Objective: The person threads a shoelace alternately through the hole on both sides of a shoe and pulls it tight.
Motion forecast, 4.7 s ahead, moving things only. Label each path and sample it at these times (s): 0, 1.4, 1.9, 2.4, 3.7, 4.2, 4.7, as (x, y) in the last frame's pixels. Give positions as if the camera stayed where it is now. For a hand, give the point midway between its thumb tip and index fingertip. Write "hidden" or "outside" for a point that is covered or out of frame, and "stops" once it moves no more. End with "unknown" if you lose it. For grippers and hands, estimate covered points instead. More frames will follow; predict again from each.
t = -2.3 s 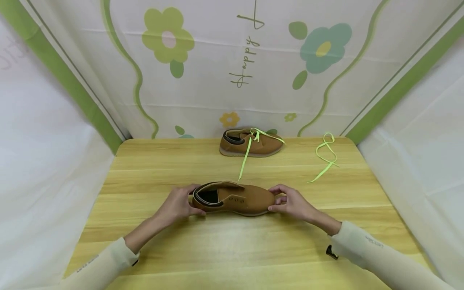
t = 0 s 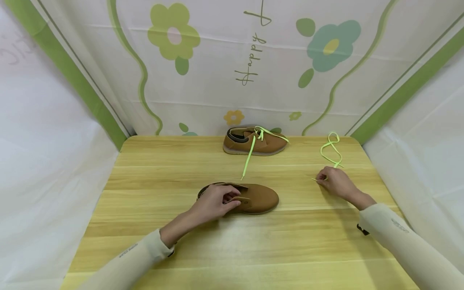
neon green shoelace: (331, 155) (309, 184) (305, 188) (302, 189) (298, 191) (294, 193) (264, 211)
right hand: (319, 182) (268, 212) (255, 212) (250, 211) (245, 207) (247, 201) (271, 176)

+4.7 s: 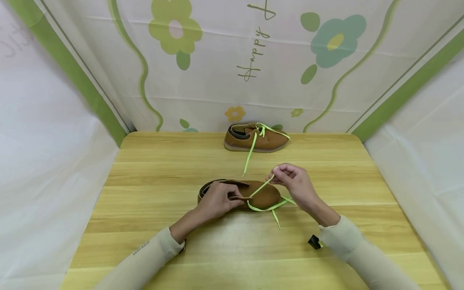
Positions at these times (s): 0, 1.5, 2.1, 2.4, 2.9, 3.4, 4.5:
neon green shoelace: (267, 209) (260, 192) (256, 194) (256, 195) (254, 206) stops
left hand: (243, 204) (244, 194) (243, 183) (243, 184) (242, 180) stops
right hand: (273, 174) (311, 149) (292, 169) (283, 179) (267, 186) (255, 185) (248, 185)

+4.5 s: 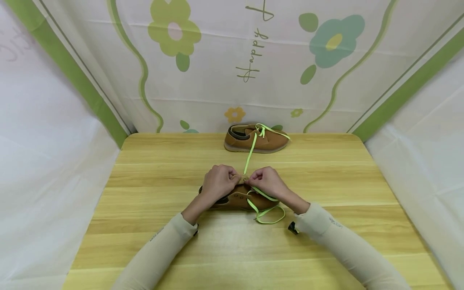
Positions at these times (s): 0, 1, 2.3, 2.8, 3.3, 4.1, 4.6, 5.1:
neon green shoelace: (255, 208) (254, 207) (248, 188) (247, 182) stops
left hand: (239, 180) (240, 185) (242, 183) (242, 183) (241, 182) (241, 183) (235, 182) (237, 199)
right hand: (248, 185) (244, 185) (287, 153) (314, 151) (327, 155) (324, 157) (306, 157) (280, 176)

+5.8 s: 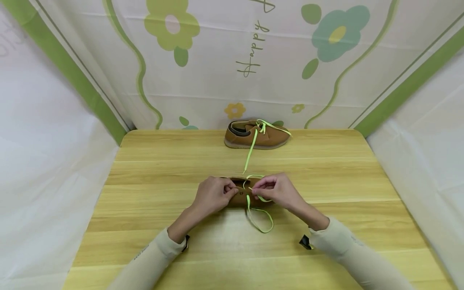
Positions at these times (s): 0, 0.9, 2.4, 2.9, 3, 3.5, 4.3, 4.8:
neon green shoelace: (249, 201) (249, 210) (249, 208) (249, 203) (249, 203) (250, 196) (249, 188) (248, 187)
right hand: (253, 194) (246, 201) (241, 198) (242, 190) (245, 186) (273, 166) (316, 151) (319, 151)

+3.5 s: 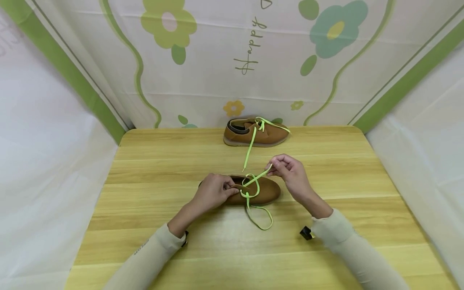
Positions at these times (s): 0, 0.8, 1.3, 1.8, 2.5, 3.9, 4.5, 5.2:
neon green shoelace: (249, 193) (248, 186) (247, 184) (247, 184) (246, 184) (245, 192) stops
left hand: (236, 193) (237, 192) (236, 192) (237, 191) (238, 190) (239, 189) (235, 177) (237, 179)
right hand: (271, 164) (314, 148) (318, 148) (285, 164) (237, 211) (235, 227) (264, 210) (266, 213)

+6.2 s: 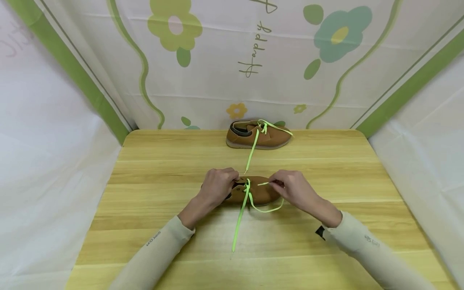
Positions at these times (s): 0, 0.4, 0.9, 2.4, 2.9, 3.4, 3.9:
right hand: (270, 186) (260, 172) (251, 175) (242, 179) (239, 180) (251, 176) (274, 171)

